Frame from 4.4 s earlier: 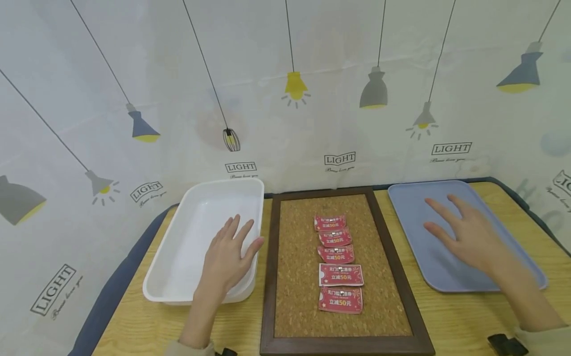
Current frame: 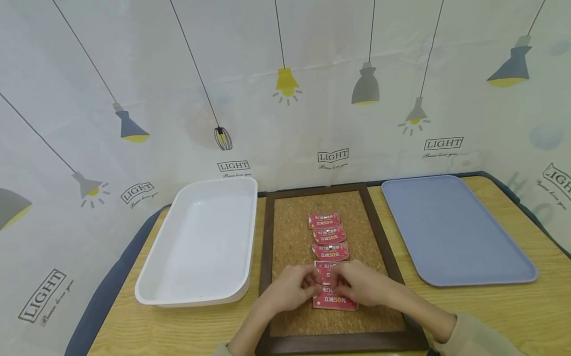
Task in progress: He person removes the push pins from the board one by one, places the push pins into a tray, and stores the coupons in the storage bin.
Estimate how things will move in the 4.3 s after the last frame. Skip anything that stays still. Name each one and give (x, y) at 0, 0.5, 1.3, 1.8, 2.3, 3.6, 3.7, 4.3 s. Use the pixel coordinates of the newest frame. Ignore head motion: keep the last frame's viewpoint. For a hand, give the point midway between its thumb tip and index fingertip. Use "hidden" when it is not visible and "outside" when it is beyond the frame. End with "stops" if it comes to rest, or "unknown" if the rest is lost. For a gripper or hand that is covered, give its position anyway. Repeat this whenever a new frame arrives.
pink coupon: (335, 298) (333, 299) (313, 271) (299, 251) (279, 240) (218, 235) (217, 235) (210, 234)
left hand: (319, 283) (319, 281) (301, 258) (287, 242) (267, 233) (212, 231) (211, 231) (201, 233)
right hand: (332, 285) (332, 281) (356, 243) (385, 224) (405, 217) (443, 217) (444, 217) (447, 223)

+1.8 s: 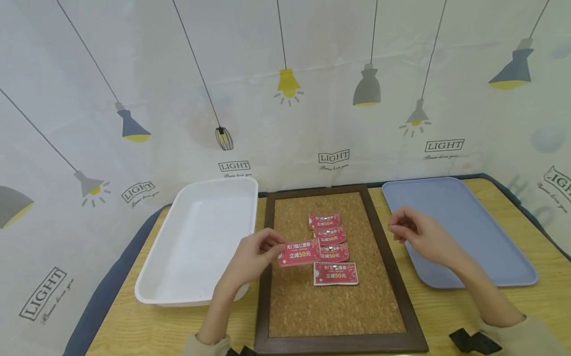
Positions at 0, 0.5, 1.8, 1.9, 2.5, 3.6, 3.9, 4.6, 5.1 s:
pink coupon: (299, 252) (280, 241) (218, 235) (217, 235) (210, 234) (210, 240) stops
left hand: (287, 243) (268, 233) (213, 231) (211, 231) (202, 232) (198, 238) (198, 234) (211, 228) (230, 225)
right hand: (385, 225) (405, 219) (443, 219) (444, 219) (448, 225) (450, 227) (454, 224) (444, 215) (432, 214)

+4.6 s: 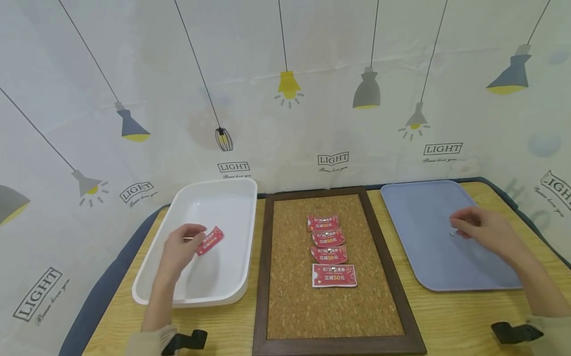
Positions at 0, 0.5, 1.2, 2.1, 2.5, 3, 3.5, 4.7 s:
left hand: (210, 229) (229, 226) (260, 230) (297, 246) (307, 253) (312, 260) (314, 261) (315, 263)
right hand: (442, 218) (430, 217) (405, 220) (364, 234) (348, 242) (336, 257) (334, 261) (330, 264)

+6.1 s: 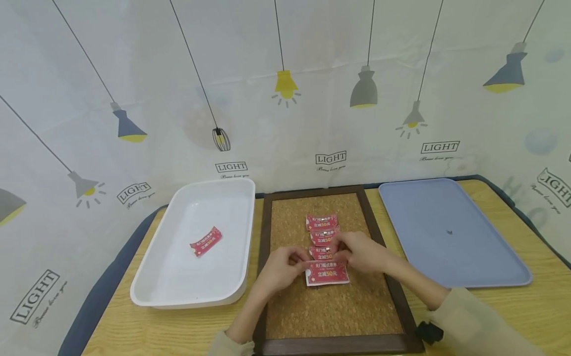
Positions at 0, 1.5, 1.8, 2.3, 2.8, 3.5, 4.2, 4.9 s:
pink coupon with white border: (327, 273) (256, 233) (241, 231) (221, 234) (216, 239) (216, 244) stops
silver push pin: (334, 257) hidden hidden hidden hidden hidden (460, 228) (461, 228)
left hand: (309, 259) (240, 233) (226, 231) (209, 235) (204, 239) (203, 245) (199, 245) (208, 234)
right hand: (333, 252) (396, 219) (410, 216) (427, 214) (441, 215) (450, 223) (456, 223) (456, 218)

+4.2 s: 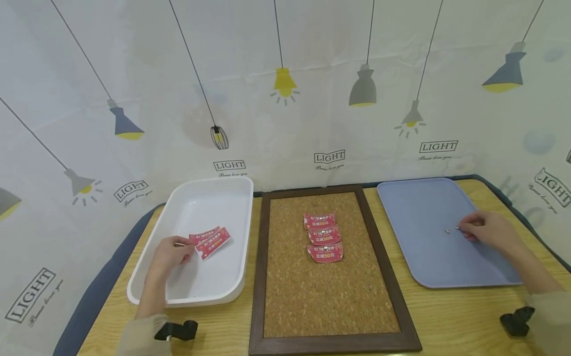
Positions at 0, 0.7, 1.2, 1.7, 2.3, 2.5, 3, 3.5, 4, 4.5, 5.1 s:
left hand: (197, 244) (206, 233) (226, 229) (252, 231) (285, 239) (290, 241) (301, 246) (309, 247) (309, 249) stops
right hand: (453, 222) (454, 218) (442, 212) (420, 210) (380, 215) (368, 217) (345, 226) (328, 237) (325, 242) stops

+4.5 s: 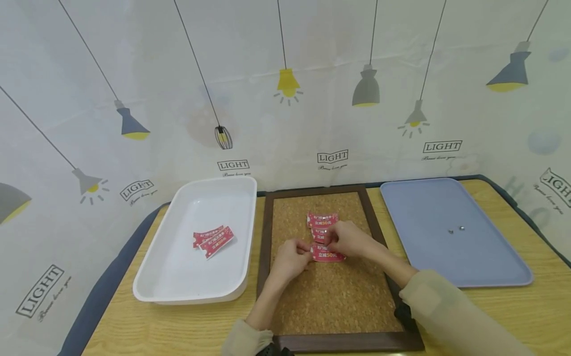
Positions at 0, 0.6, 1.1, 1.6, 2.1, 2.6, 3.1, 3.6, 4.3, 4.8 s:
pink coupon: (328, 253) (328, 253) (328, 253) (318, 249) (293, 240) (265, 229) (231, 224) (219, 234) (206, 243) (200, 249)
left hand: (311, 250) (309, 251) (308, 250) (300, 246) (277, 240) (250, 232) (221, 229) (207, 237) (195, 247) (190, 252)
right hand: (327, 243) (327, 243) (329, 241) (343, 229) (363, 223) (391, 215) (421, 208) (440, 208) (453, 213) (455, 219)

